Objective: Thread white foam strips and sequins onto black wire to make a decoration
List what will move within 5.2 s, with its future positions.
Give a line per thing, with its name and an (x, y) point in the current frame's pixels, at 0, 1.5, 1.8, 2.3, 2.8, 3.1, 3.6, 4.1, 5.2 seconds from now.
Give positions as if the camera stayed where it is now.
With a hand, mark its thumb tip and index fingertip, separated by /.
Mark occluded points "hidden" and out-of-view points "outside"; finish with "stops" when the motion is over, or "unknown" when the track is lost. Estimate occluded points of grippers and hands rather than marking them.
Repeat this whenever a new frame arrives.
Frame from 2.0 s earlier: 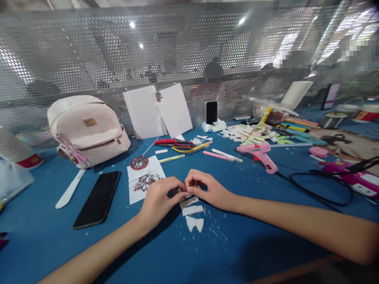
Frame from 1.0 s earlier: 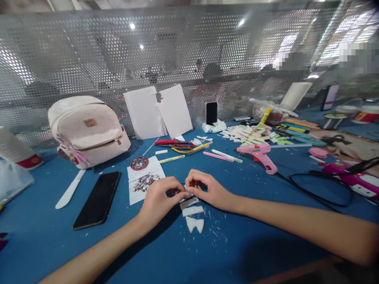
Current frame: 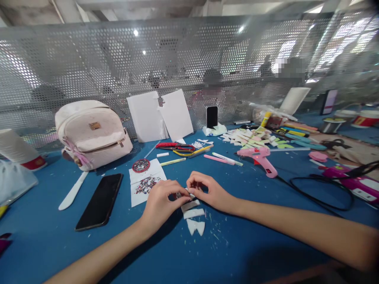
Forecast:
left hand: (190, 196)/(191, 199) (188, 194)/(189, 196) (189, 193)/(188, 195) (187, 192)/(185, 192) (186, 192)/(185, 192) (186, 193)/(187, 194) (186, 193)/(188, 195) (186, 192)/(186, 194) (185, 191)/(184, 193)

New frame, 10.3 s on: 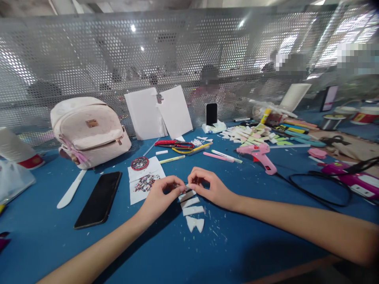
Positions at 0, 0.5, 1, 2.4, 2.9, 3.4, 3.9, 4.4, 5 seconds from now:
right hand: (189, 185)/(192, 188) (188, 185)/(190, 187) (188, 185)/(188, 187) (190, 184)/(187, 181) (187, 186)/(187, 185) (187, 186)/(187, 187) stops

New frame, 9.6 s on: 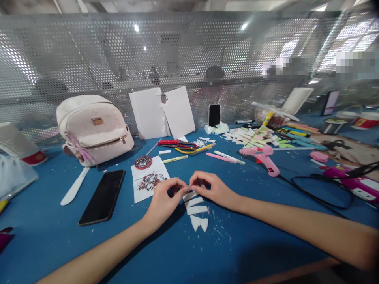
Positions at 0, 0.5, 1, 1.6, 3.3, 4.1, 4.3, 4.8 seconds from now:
pink hot glue gun: (261, 155) (261, 155) (261, 155) (261, 155) (261, 155) (263, 152) (242, 167) (221, 176)
left hand: (187, 187)/(188, 193) (187, 187)/(188, 193) (187, 187)/(188, 192) (186, 187)/(188, 193) (184, 183)/(184, 189) stops
right hand: (191, 187)/(191, 189) (191, 187)/(191, 189) (191, 186)/(191, 189) (192, 186)/(190, 184) (364, 171)/(375, 163) (256, 159)/(255, 166) (239, 177)/(235, 181) (219, 185)/(224, 194)

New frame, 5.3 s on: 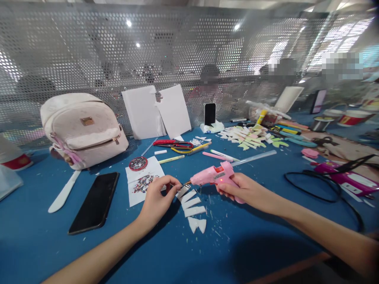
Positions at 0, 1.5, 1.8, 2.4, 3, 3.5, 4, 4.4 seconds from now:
right hand: (215, 186)/(223, 195) (217, 183)/(230, 196) (216, 182)/(229, 195) (215, 181)/(230, 195) (216, 181)/(230, 196) (215, 182)/(229, 196) (216, 183)/(230, 195) (219, 177)/(222, 192)

